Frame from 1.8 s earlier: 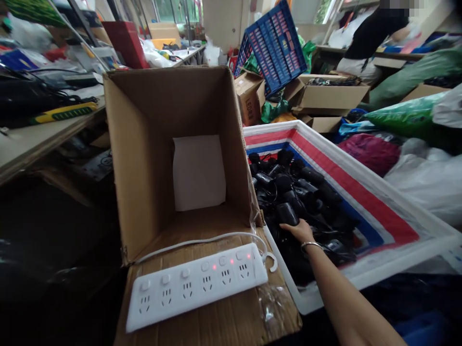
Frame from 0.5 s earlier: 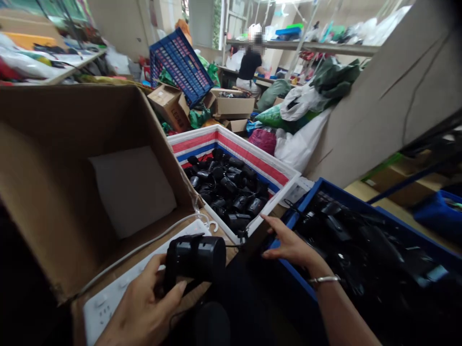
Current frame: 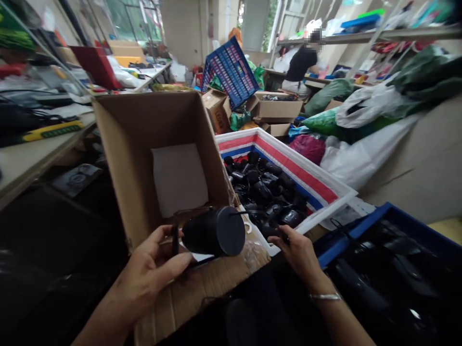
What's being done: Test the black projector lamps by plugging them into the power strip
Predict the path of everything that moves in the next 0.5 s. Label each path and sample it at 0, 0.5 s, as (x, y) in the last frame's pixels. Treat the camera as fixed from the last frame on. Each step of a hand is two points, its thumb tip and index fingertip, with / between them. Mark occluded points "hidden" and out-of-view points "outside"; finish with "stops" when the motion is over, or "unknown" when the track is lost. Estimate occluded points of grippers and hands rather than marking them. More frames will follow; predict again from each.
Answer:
black projector lamp: (214, 233) (190, 221)
left hand: (194, 251)/(186, 236) (162, 245)/(154, 235)
right hand: (270, 234)/(273, 236) (230, 220)/(233, 226)

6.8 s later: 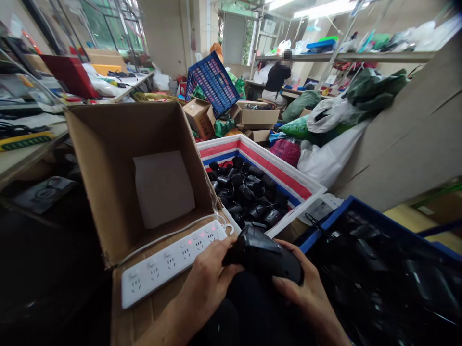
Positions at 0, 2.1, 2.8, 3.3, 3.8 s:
black projector lamp: (266, 257) (229, 236) (218, 237) (217, 240) (217, 242)
left hand: (237, 265)/(242, 242) (208, 276)/(202, 228) (217, 258)/(204, 234) unknown
right hand: (276, 278)/(275, 245) (244, 247)/(243, 239) (231, 251)/(232, 233) unknown

